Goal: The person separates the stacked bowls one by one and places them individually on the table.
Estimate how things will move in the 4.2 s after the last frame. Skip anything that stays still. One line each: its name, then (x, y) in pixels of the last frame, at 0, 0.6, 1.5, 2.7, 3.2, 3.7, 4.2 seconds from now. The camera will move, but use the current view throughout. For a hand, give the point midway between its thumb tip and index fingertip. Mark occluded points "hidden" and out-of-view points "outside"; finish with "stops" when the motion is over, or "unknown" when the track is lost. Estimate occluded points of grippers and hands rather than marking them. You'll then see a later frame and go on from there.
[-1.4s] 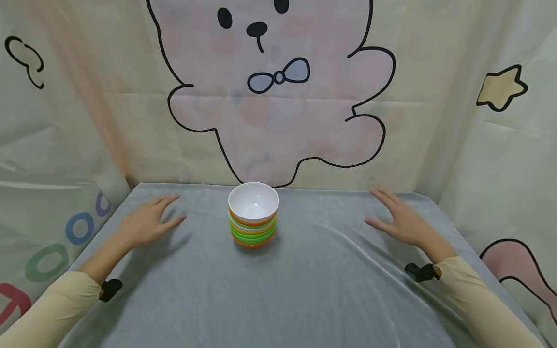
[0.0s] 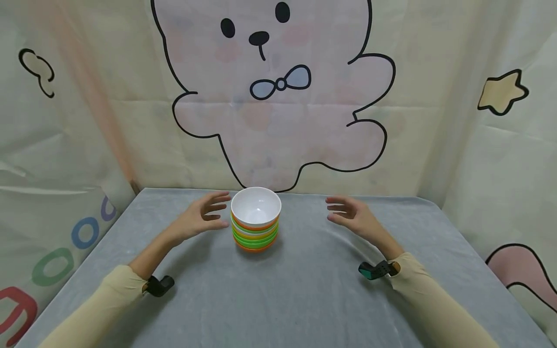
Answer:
white bowl: (256, 207) (256, 207) (256, 207) (256, 207) (256, 206) (261, 196) (281, 184)
left hand: (231, 208) (240, 211) (249, 208) stops
right hand: (333, 209) (312, 207) (283, 203) (266, 206) (265, 204) (271, 194) (291, 184)

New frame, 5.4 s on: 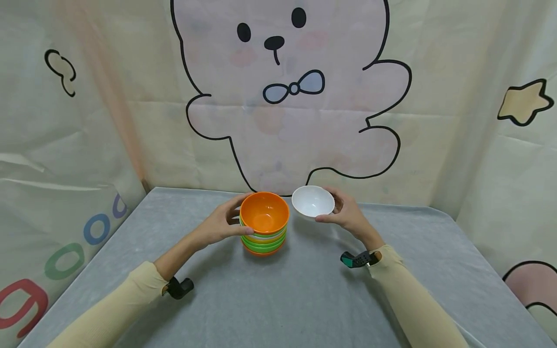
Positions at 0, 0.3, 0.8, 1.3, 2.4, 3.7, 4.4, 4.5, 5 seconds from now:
right hand: (322, 204) (320, 205) (317, 202) (315, 204) (340, 200) (334, 211) (316, 216) (313, 216) (301, 214)

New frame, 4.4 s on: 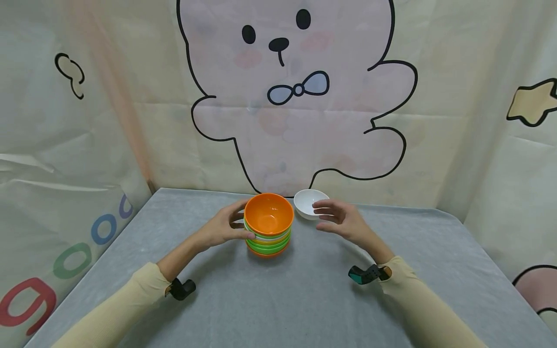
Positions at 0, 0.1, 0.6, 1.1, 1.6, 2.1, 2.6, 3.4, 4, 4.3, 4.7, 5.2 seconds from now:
orange bowl: (269, 215) (269, 215) (269, 215) (269, 215) (269, 215) (268, 215) (269, 213) (291, 197) (311, 196) (317, 201) (318, 207) (324, 210)
right hand: (320, 218) (317, 218) (305, 216) (292, 215) (278, 214) (275, 213) (275, 211) (297, 196) (318, 195) (323, 199) (325, 205) (330, 210)

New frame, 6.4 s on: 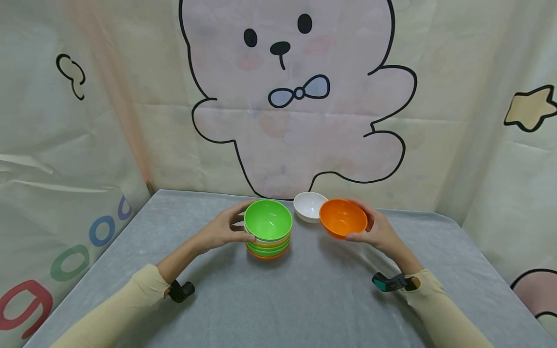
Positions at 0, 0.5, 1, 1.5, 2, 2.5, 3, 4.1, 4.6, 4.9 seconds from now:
orange bowl: (343, 218) (356, 218) (358, 219) (357, 216) (354, 212) stops
right hand: (351, 218) (364, 218) (366, 217) (365, 213) (361, 210) (362, 210) (366, 212) (391, 214) (383, 220) (380, 220)

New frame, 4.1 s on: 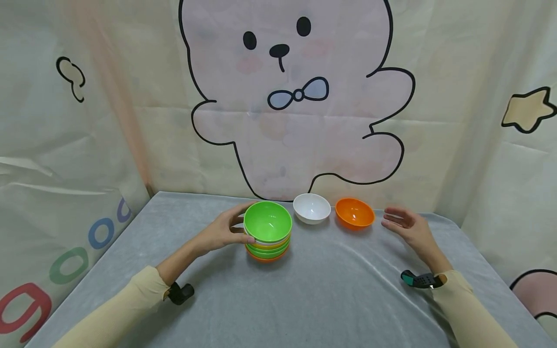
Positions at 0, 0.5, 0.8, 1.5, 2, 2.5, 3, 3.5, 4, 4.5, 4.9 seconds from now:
right hand: (390, 215) (382, 221) (379, 221) (367, 227) (353, 230) (335, 226) (317, 222) (302, 219) (289, 220) (283, 222) (276, 221)

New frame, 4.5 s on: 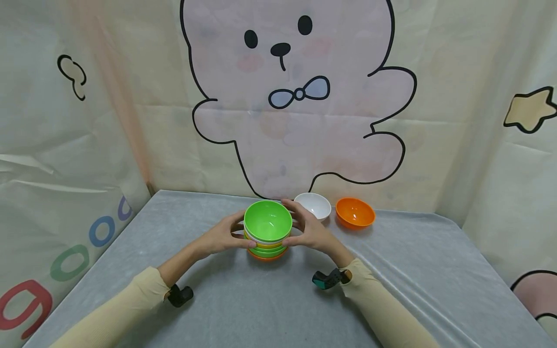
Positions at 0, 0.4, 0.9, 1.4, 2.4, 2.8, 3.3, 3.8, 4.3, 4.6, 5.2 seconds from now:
green bowl: (268, 220) (268, 220) (269, 221) (269, 220) (289, 206) (300, 206) (314, 209) (324, 215) (346, 219) (359, 220) (384, 220)
right hand: (283, 221) (276, 220) (275, 220) (276, 219) (297, 206) (309, 205) (323, 208) (333, 214) (356, 220) (370, 222) (396, 220)

